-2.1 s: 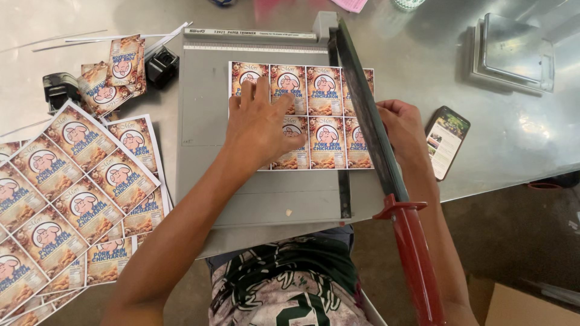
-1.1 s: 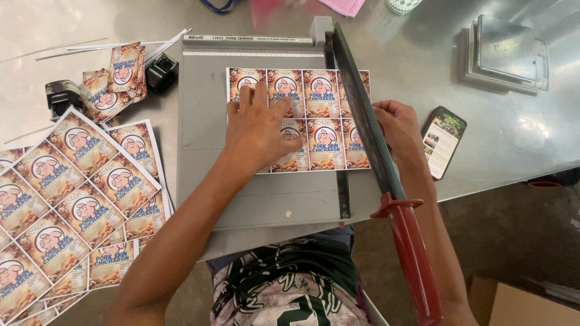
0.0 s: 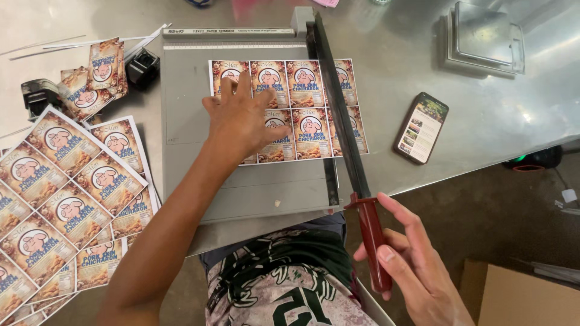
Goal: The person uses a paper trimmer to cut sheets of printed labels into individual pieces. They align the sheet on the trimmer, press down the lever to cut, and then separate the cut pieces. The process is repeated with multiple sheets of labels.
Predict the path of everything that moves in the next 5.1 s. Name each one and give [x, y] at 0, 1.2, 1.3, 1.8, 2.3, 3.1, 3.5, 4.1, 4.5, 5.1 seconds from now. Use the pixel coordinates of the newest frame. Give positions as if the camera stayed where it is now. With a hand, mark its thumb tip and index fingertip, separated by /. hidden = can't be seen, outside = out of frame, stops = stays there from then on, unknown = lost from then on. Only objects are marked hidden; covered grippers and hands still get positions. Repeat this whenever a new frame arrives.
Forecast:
red-handled trimmer blade arm: [357, 177] [372, 164] [372, 164] [380, 152] [379, 154] [366, 170] [368, 172] [367, 173] [363, 176] [343, 175]
printed chicharon label sheet: [286, 110] [272, 111] [273, 113] [270, 112] [297, 109] [303, 101] [304, 100] [304, 100] [302, 101] [286, 100]
left hand: [288, 136]/[272, 99] [284, 137]/[273, 103] [286, 139]/[273, 100] [286, 139]/[272, 101] [311, 133]/[298, 95] [320, 124]/[306, 88] [320, 123]/[306, 84] [319, 122]/[307, 84] [310, 121]/[304, 89] [307, 119]/[304, 87]
right hand: [385, 246]/[387, 204] [481, 289]/[437, 246] [481, 282]/[432, 241] [494, 280]/[439, 235] [476, 276]/[428, 243] [423, 275]/[402, 257] [420, 277]/[401, 259] [417, 275]/[400, 259] [405, 274]/[395, 263] [361, 261]/[363, 260]

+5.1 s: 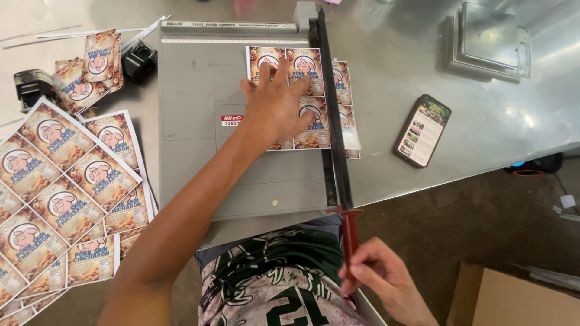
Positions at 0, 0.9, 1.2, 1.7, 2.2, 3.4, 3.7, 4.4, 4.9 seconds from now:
red-handled trimmer blade arm: [343, 177] [339, 173] [373, 166] [402, 139] [397, 143] [395, 150] [395, 150] [365, 174] [344, 175]
printed chicharon label sheet: [287, 98] [289, 99] [288, 97] [290, 102] [319, 99] [325, 94] [326, 94] [325, 94] [306, 93]
left hand: [308, 118]/[306, 86] [281, 120]/[292, 86] [281, 118]/[293, 85] [283, 119]/[291, 86] [308, 115]/[314, 82] [310, 119]/[315, 82] [309, 119]/[314, 81] [313, 117]/[310, 78] [312, 121]/[308, 77]
right hand: [357, 265]/[359, 264] [356, 268]/[349, 255] [453, 295]/[416, 248] [531, 289]/[499, 198] [506, 284]/[468, 217] [498, 284]/[470, 230] [491, 280]/[466, 226] [399, 278]/[396, 263] [358, 270]/[364, 265]

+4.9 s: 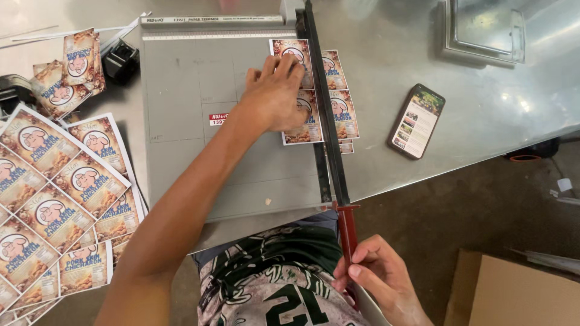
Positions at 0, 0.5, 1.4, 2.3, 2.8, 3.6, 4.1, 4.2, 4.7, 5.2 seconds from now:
red-handled trimmer blade arm: [337, 172] [333, 175] [369, 166] [368, 164] [369, 162] [369, 164] [365, 167] [364, 167] [361, 169] [344, 173]
printed chicharon label sheet: [295, 91] [299, 94] [283, 106] [281, 121] [295, 105] [302, 98] stops
left hand: [303, 119]/[297, 74] [309, 114]/[299, 70] [280, 122]/[268, 102] [269, 115]/[277, 106] [294, 107]/[300, 73] [302, 103]/[303, 68] stops
right hand: [354, 267]/[360, 262] [344, 261]/[347, 257] [412, 298]/[436, 235] [424, 235]/[424, 215] [441, 298]/[409, 224] [434, 297]/[407, 229] [433, 292]/[399, 236] [429, 293]/[398, 237] [407, 280]/[391, 240] [361, 278]/[358, 251]

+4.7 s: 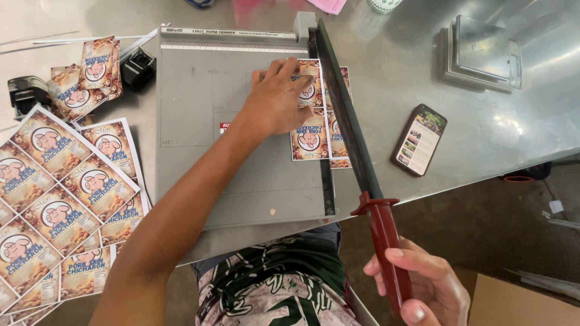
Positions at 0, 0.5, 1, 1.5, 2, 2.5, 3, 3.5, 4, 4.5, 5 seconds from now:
red-handled trimmer blade arm: [368, 181] [348, 184] [336, 181] [335, 179] [336, 182] [377, 174] [384, 172] [366, 173] [358, 180] [352, 183] [348, 184]
printed chicharon label sheet: [308, 109] [310, 110] [315, 108] [318, 103] [300, 110] [295, 111] [303, 93] [313, 81] [315, 83] stops
left hand: [307, 114]/[309, 81] [306, 112]/[309, 82] [309, 112]/[310, 80] [307, 110]/[308, 76] [288, 113]/[279, 89] [288, 113]/[280, 87] [296, 104]/[282, 84] [306, 94]/[291, 82] [306, 95]/[292, 83] [306, 94]/[291, 81] [305, 96]/[290, 77]
right hand: [413, 291]/[396, 252] [365, 288]/[361, 261] [345, 273]/[340, 252] [336, 280]/[325, 233] [339, 284]/[327, 238] [423, 319]/[411, 274] [435, 290]/[430, 248] [402, 260]/[380, 236] [385, 286]/[378, 261] [384, 292]/[369, 264] [370, 294]/[359, 270]

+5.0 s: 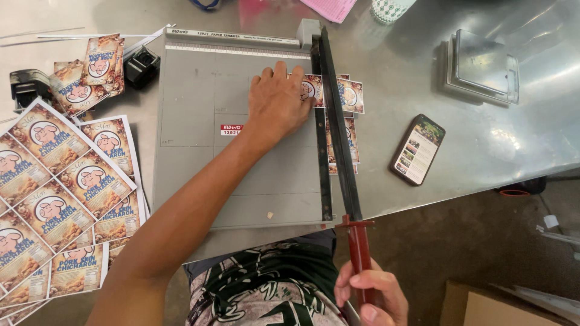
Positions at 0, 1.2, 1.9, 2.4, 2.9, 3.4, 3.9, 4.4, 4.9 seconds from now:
red-handled trimmer blade arm: [350, 192] [335, 187] stops
printed chicharon label sheet: [324, 92] [293, 100] [317, 92] [396, 78] [399, 93] stops
single cut chicharon label: hidden [350, 101] [357, 88] [401, 80] [402, 96] stops
strip of two chicharon labels: [344, 123] [344, 123] [344, 123] [344, 123] [348, 112] [387, 73] [421, 42] [285, 133] [280, 134]
left hand: [310, 102]/[296, 82] [304, 114]/[286, 79] [311, 84]/[311, 70] [314, 75]/[316, 62] [315, 89]/[317, 77] [322, 87]/[322, 75] [353, 97]/[348, 29] [255, 142]/[267, 118] [250, 143]/[261, 123]
right hand: [368, 305]/[358, 280] [348, 107]/[358, 86] [357, 80]/[351, 71] [405, 70]/[427, 59] [345, 96]/[357, 74] [404, 59]/[416, 43] [440, 42]/[497, 1] [329, 130]/[332, 119] [328, 130]/[332, 122]

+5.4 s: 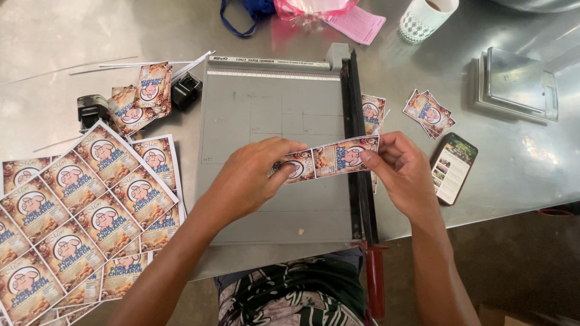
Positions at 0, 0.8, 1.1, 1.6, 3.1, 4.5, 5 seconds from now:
red-handled trimmer blade arm: [367, 208] [367, 208] [365, 210] [407, 201] [379, 210] [361, 204] [362, 202]
strip of two chicharon labels: [322, 160] [300, 147] [307, 150] [321, 160] [366, 116] [347, 114] [450, 86]
left hand: [291, 168]/[302, 148] [271, 152]/[274, 131] [272, 151]/[273, 131] [279, 150]/[288, 136] [333, 116]/[338, 104] [330, 113]/[338, 99] [384, 108]/[386, 88]
right hand: [364, 153]/[367, 148] [377, 243]/[391, 215] [380, 315]/[392, 253] outside/[450, 266] [398, 309]/[393, 288] [371, 296]/[360, 272] [412, 131]/[430, 107]

